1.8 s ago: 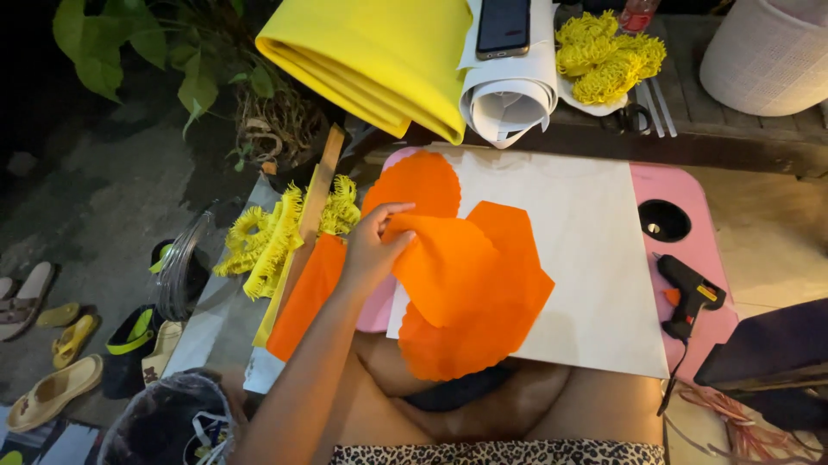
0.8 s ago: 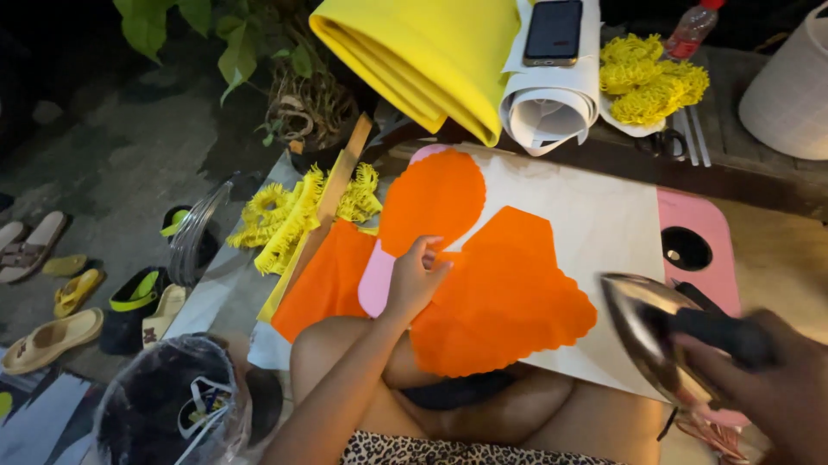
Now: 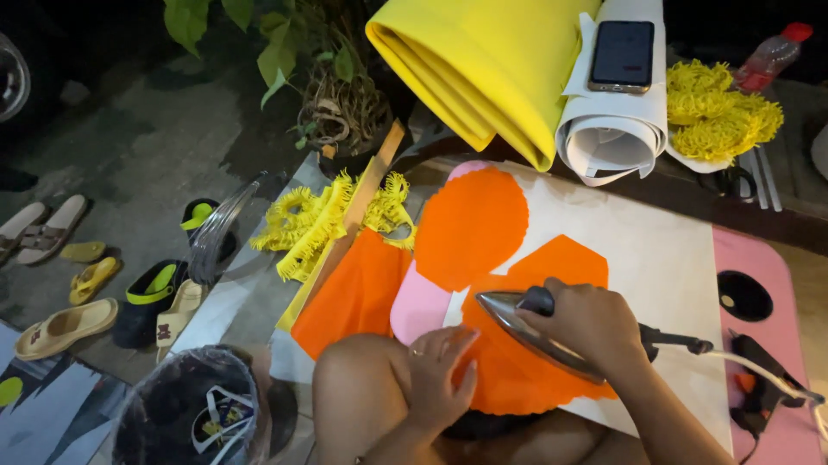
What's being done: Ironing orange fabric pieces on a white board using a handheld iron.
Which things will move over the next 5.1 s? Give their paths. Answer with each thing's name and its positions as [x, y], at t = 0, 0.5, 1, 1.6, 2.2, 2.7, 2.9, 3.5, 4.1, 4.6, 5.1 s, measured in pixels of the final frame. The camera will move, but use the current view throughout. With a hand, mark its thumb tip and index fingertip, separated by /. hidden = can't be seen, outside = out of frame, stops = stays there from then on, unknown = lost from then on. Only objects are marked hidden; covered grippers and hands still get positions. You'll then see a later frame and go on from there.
handheld iron: [550, 329] [547, 309] [557, 304] [644, 246] [763, 327] [760, 329] [761, 331] [759, 335] [564, 307] [515, 339] [540, 298]
orange scalloped fabric petal: [524, 351] [524, 351] [524, 351] [524, 351] [568, 351] [616, 263] [671, 265] [539, 337] [518, 356] [512, 371] [517, 349]
left hand: [474, 365]/[478, 332] [480, 359]/[488, 334] [480, 362]/[487, 337] [478, 368]/[484, 343] [502, 310]/[492, 278] [603, 215]/[599, 205] [608, 280]/[642, 259] [496, 409]/[517, 399] [489, 402]/[490, 396] [486, 398]/[483, 394] [488, 403]/[483, 401]
right hand: [523, 315]/[561, 308] [529, 299]/[571, 290] [535, 297]/[573, 286] [655, 235]/[681, 243] [804, 344]/[812, 351] [797, 347]/[802, 350] [797, 349]/[803, 351] [804, 353]/[803, 360] [553, 309]/[596, 294] [489, 334]/[530, 324] [516, 286]/[552, 275]

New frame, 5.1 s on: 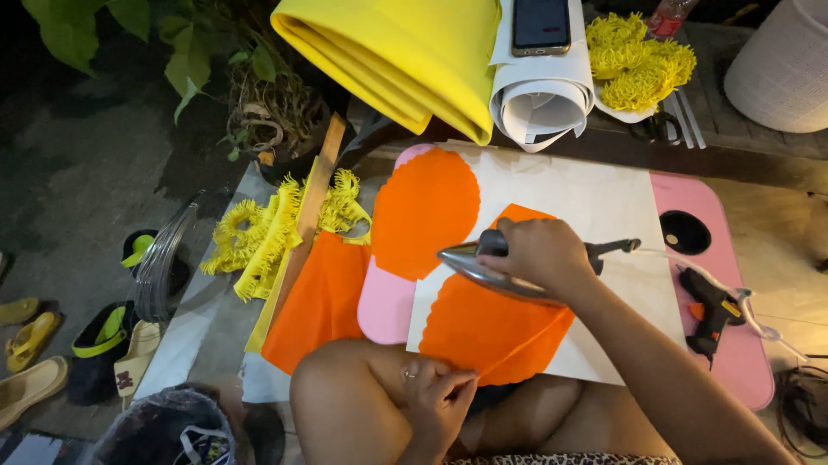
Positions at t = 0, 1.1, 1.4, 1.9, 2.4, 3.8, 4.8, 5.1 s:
handheld iron: [507, 267] [516, 232] [570, 203] [671, 228] [676, 240] [669, 238] [676, 237] [678, 235]
orange scalloped fabric petal: [494, 320] [501, 306] [509, 308] [503, 309] [520, 313] [439, 211] stops
left hand: [476, 378]/[471, 377] [477, 379]/[475, 379] [475, 389]/[473, 384] [462, 384]/[464, 389] [469, 341]/[462, 340] [444, 193]/[442, 170] [528, 235]/[526, 202] [526, 213]/[514, 209]
right hand: [482, 261]/[514, 243] [498, 229]/[525, 207] [574, 198]/[596, 184] [707, 229]/[712, 231] [708, 243]/[716, 243] [704, 240]/[710, 236] [714, 244]/[715, 247] [715, 241]/[720, 243]

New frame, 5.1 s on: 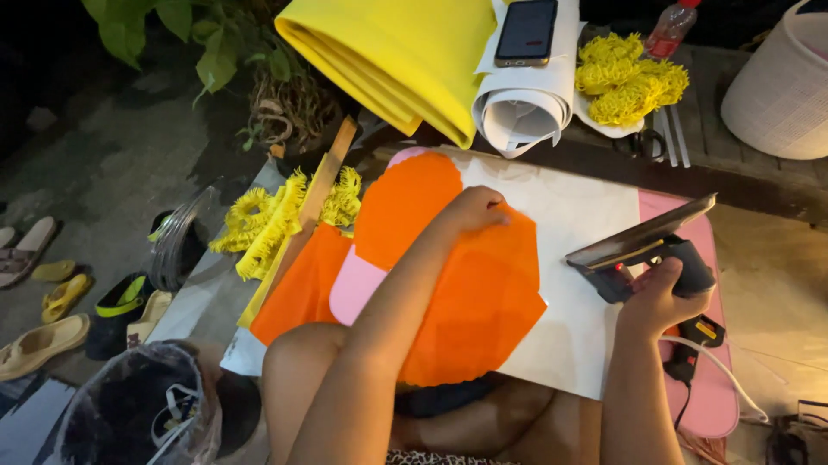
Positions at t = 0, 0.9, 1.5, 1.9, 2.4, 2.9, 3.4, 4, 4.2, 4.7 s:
orange scalloped fabric petal: [475, 297] [470, 304] [470, 308] [481, 306] [495, 294] [502, 292] [502, 295] stops
left hand: [502, 222]/[492, 218] [410, 359]/[417, 360] [412, 353]/[415, 349] [440, 350]/[430, 345] [441, 315]/[422, 293] [463, 321]/[444, 292] [462, 320]/[446, 297] [449, 318]/[434, 278] [448, 317]/[445, 303] [455, 307]/[452, 298]

